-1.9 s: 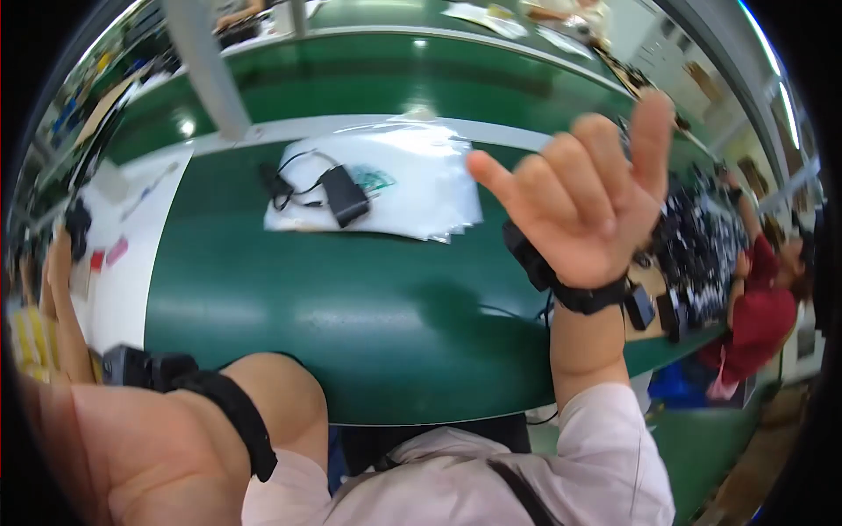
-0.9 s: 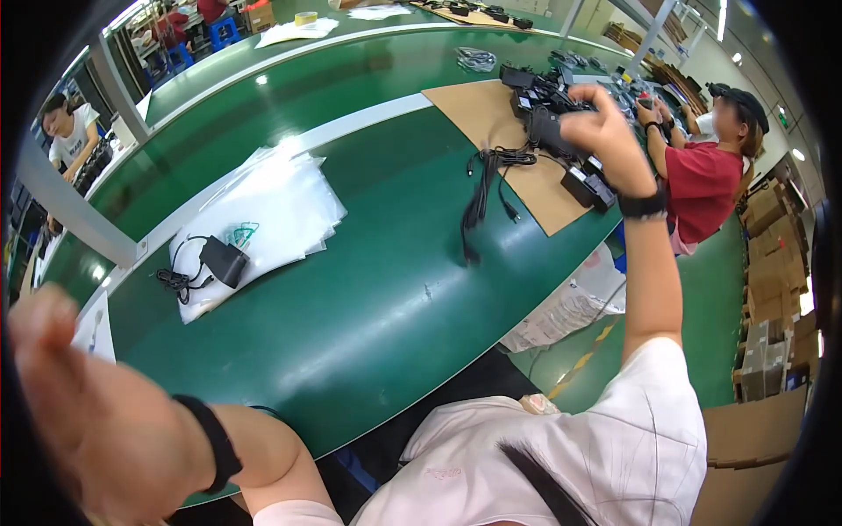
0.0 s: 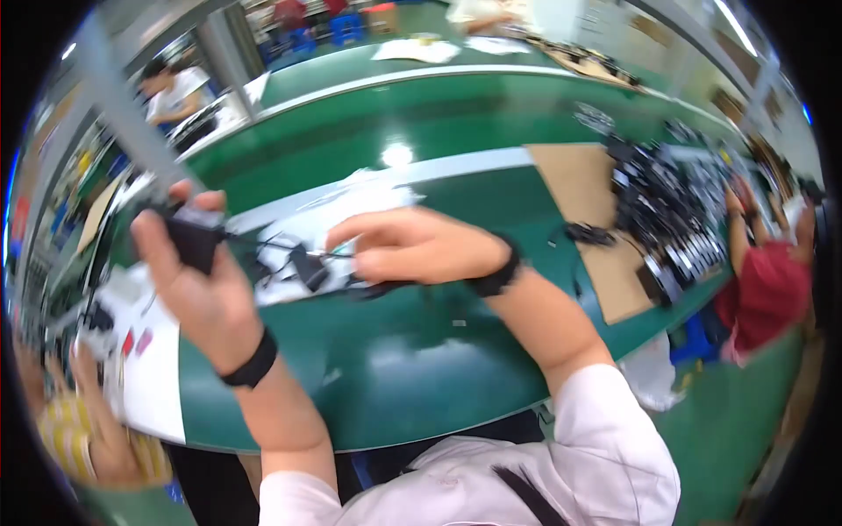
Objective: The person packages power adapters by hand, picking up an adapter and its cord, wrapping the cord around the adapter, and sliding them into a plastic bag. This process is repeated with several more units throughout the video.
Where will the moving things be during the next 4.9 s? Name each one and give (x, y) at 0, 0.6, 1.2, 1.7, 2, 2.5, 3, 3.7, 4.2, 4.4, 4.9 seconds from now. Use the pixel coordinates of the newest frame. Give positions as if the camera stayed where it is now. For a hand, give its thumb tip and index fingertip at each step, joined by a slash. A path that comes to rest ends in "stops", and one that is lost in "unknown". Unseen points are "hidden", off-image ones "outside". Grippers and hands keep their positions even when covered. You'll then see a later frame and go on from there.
black power adapter with cord: (188, 237) (342, 194) (305, 234) (334, 209) (340, 203) (536, 78) (492, 87) (395, 190) (398, 210) (399, 228) (397, 237)
clear plastic bag: hidden hidden hidden hidden hidden hidden (356, 240) (357, 250) (361, 255) (364, 245) (379, 234)
left hand: (139, 229)/(163, 192) (357, 184)/(343, 172) (352, 218)/(289, 210) (371, 202)/(331, 192) (379, 199)/(345, 192) (399, 248)/(372, 238) (338, 248)/(329, 259) (376, 253)/(356, 266) (380, 252)/(368, 250) (370, 241)/(369, 240) (405, 246)/(407, 230)
right hand: (359, 282)/(320, 234) (378, 200)/(371, 150) (380, 225)/(383, 156) (403, 198)/(377, 174) (365, 237)/(373, 177) (551, 87)/(540, 81) (498, 103)/(515, 75) (420, 175)/(396, 187) (404, 220)/(406, 188) (406, 238)/(414, 201) (402, 251)/(405, 247)

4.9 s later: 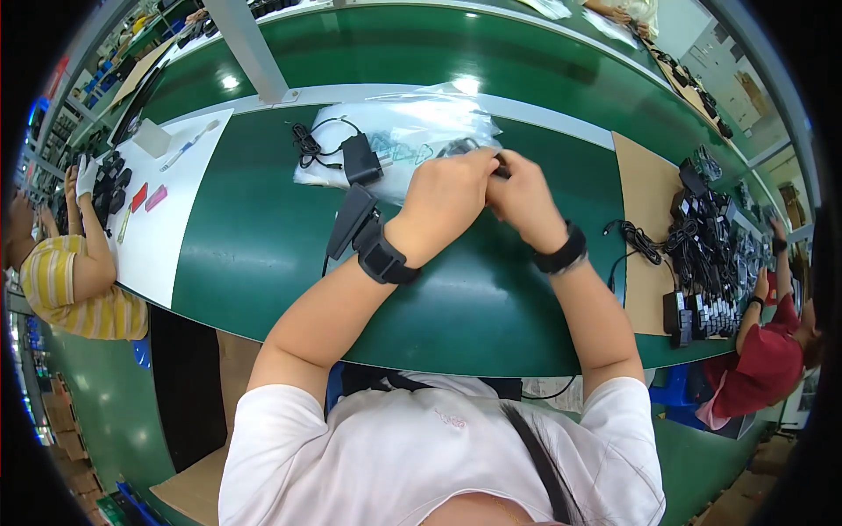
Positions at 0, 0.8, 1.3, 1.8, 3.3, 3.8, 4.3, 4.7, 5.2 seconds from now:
black power adapter with cord: (476, 158) (496, 138) (406, 113) (330, 171) (408, 160) (434, 167) (421, 178) (413, 182) (403, 185)
clear plastic bag: (460, 147) (503, 138) (435, 127) (351, 172) (433, 143) (446, 140) (425, 151) (421, 160) (409, 161)
left hand: (486, 170)/(494, 155) (468, 83)/(406, 24) (454, 128)/(433, 108) (457, 184)/(451, 143) (452, 185)/(450, 160) (466, 171)/(457, 158) (430, 166)/(428, 176) (418, 153)/(427, 159) (412, 154)/(417, 142)
right hand: (476, 174)/(480, 171) (503, 138)/(506, 108) (459, 143)/(476, 109) (469, 174)/(462, 141) (471, 145)/(451, 140) (475, 155)/(475, 154) (471, 145)/(443, 157) (470, 152)/(448, 165) (481, 143)/(455, 162)

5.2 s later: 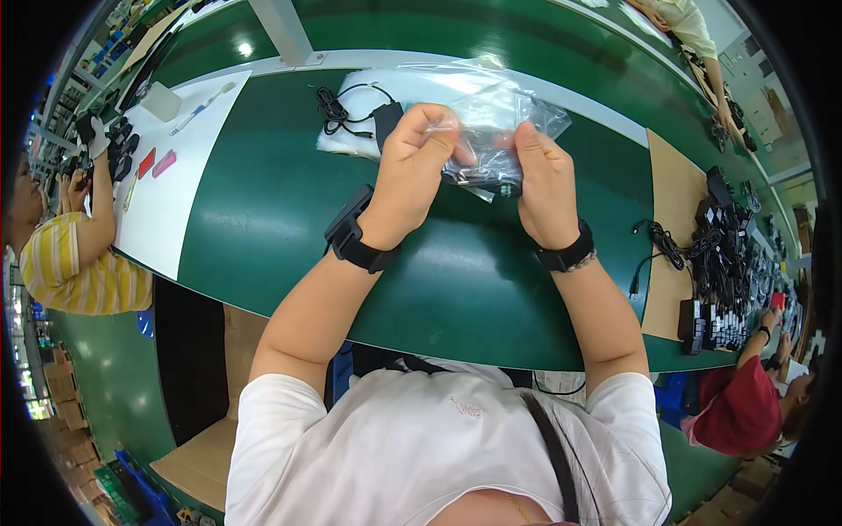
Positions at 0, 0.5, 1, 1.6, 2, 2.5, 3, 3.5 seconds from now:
black power adapter with cord: (484, 167) (469, 156) (557, 15) (636, 61) stops
clear plastic bag: (495, 139) (483, 141) (553, 15) (636, 61) stops
black power adapter with cord: hidden hidden hidden (713, 175) (788, 164) (545, 54) (468, 107) (485, 139)
left hand: (455, 128)/(460, 116) (444, 119)/(447, 131) (390, 134)/(380, 113) (349, 121)/(356, 113) (367, 106)/(372, 104) outside (498, 97)/(481, 68) (519, 140)/(493, 109)
right hand: (528, 125)/(498, 141) (505, 133)/(488, 115) (555, 56)/(555, 43) (712, 180)/(719, 170) (778, 162)/(800, 161) (621, 150)/(586, 38) (556, 112)/(533, 90) (528, 130)/(521, 115)

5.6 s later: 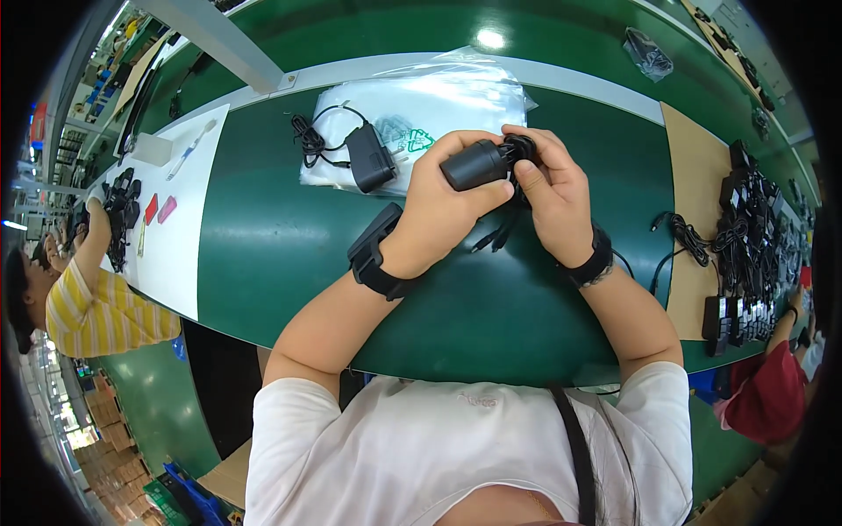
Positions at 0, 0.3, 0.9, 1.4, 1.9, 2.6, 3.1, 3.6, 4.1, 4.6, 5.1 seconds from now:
black power adapter with cord: (479, 167) (479, 165) (401, 139) (458, 166) (505, 124) (648, 62) (625, 68) (580, 98) (527, 114) (537, 118) (521, 122)
clear plastic bag: hidden hidden hidden hidden hidden (461, 131) (468, 132) (473, 137) (456, 138) (462, 141) (461, 149)
left hand: (507, 191)/(498, 147) (506, 192)/(496, 136) (455, 149)/(420, 80) (492, 176)/(477, 113) (502, 128)/(482, 65) (471, 131)/(462, 127) (452, 131)/(434, 137) (485, 117)/(463, 138) (514, 174)/(483, 165) (479, 135)/(471, 140) (479, 135)/(482, 142)
right hand: (519, 163)/(505, 131) (510, 167)/(495, 130) (516, 153)/(487, 163) (534, 155)/(502, 136) (549, 137)/(550, 93) (673, 91)/(673, 68) (648, 91)/(658, 67) (613, 100)/(587, 98) (555, 111)/(529, 110) (556, 125)/(550, 106) (549, 126)/(539, 109)

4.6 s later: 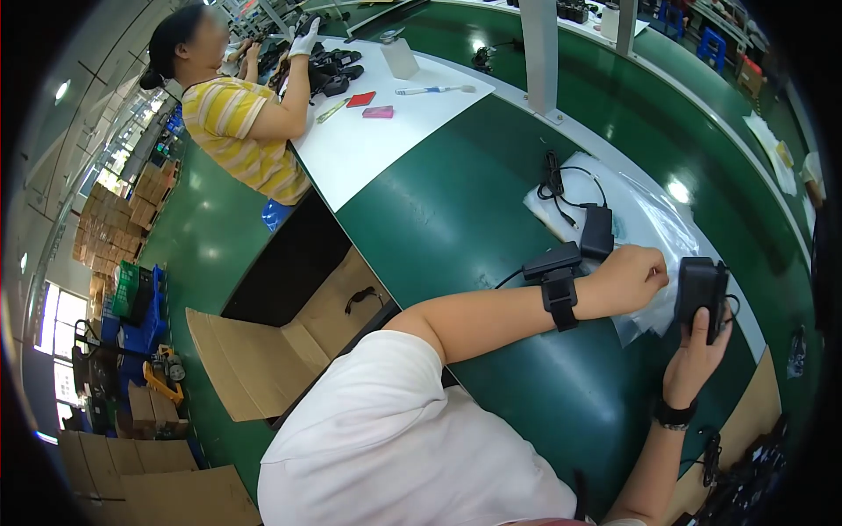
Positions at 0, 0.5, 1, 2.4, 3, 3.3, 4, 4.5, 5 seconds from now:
black power adapter with cord: (701, 296) (691, 289) (670, 320) (714, 278) (674, 248) (670, 241) (701, 277) (687, 333) (678, 300)
clear plastic bag: (654, 274) (650, 277) (682, 282) (717, 293) (681, 270) (675, 265) (727, 271) (701, 309) (689, 273)
left hand: (667, 279)/(658, 277) (668, 279)/(665, 285) (677, 299)/(679, 294) (704, 279)/(705, 266) (675, 285)/(682, 270) (660, 277)/(668, 261) (668, 271)/(675, 236) (685, 288)/(682, 288) (676, 250)/(673, 253)
right hand: (709, 310)/(712, 294) (706, 308)/(705, 291) (658, 320)/(676, 295) (702, 292)/(715, 276) (672, 291)/(682, 262) (658, 289)/(687, 257) (752, 275)/(749, 270) (727, 275)/(735, 229) (693, 285)/(677, 293)

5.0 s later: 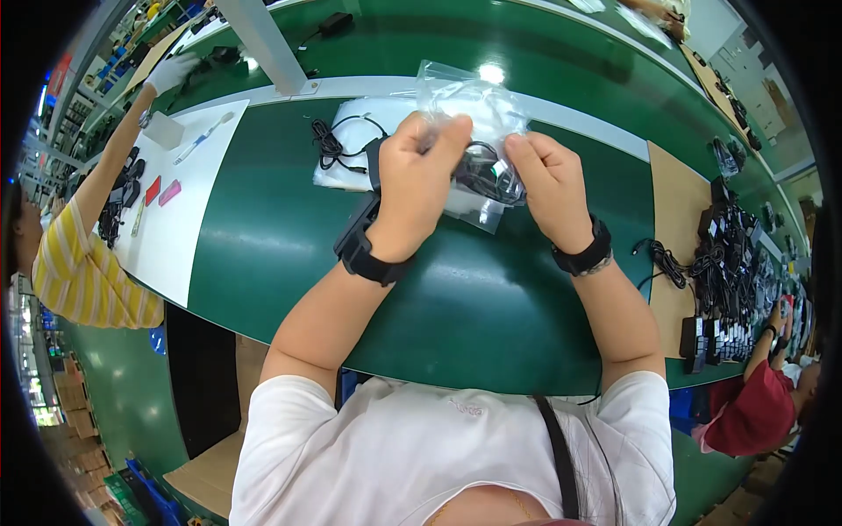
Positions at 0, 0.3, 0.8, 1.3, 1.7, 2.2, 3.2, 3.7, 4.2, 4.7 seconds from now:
black power adapter with cord: (482, 172) (477, 174) (484, 183) (569, 51) (588, 77) stops
clear plastic bag: (474, 138) (479, 149) (487, 156) (559, 50) (586, 76) stops
black power adapter with cord: hidden hidden hidden hidden hidden (710, 266) (339, 36) (275, 152) (351, 167) (348, 174)
left hand: (463, 125)/(463, 129) (468, 132)/(471, 141) (459, 137)/(435, 160) (357, 129)/(349, 127) (333, 154)/(330, 151) (332, 162)/(336, 164) (357, 160)/(354, 158) (260, 128)/(278, 126) (355, 161)/(353, 144) (352, 165)/(352, 148)
right hand: (511, 142)/(502, 161) (513, 162)/(507, 165) (494, 166)/(481, 150) (561, 75)/(564, 59) (618, 118)/(619, 105) (713, 256)/(720, 249) outside (458, 167)/(418, 131) (411, 154)/(400, 123) (407, 176)/(392, 140)

